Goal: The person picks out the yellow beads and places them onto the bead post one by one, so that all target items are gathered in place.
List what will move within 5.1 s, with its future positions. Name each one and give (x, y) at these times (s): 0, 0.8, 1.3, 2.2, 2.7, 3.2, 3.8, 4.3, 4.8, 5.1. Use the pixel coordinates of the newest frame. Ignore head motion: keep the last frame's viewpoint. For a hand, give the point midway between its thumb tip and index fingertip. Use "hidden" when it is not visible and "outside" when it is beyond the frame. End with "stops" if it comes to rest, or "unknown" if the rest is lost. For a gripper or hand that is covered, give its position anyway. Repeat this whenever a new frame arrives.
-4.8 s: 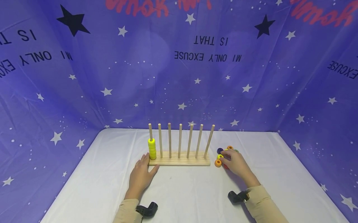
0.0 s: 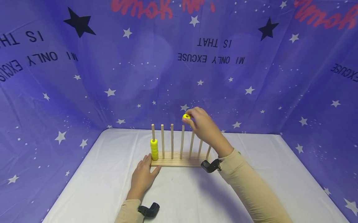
yellow bead: (186, 116) (157, 121) (153, 123) (153, 125) (153, 126) (154, 138) stops
right hand: (183, 118) (153, 123) (149, 124) (149, 126) (149, 127) (151, 126) (170, 118) (199, 115) (229, 120) (233, 131)

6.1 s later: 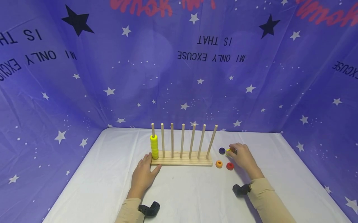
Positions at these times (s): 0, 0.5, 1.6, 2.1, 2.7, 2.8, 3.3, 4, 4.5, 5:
yellow bead: (228, 152) (229, 152) (229, 152) (230, 139) (219, 116) (215, 114) (188, 114) (153, 120) (152, 122) (153, 134)
right hand: (228, 150) (229, 151) (227, 153) (228, 140) (216, 117) (212, 116) (185, 115) (150, 122) stops

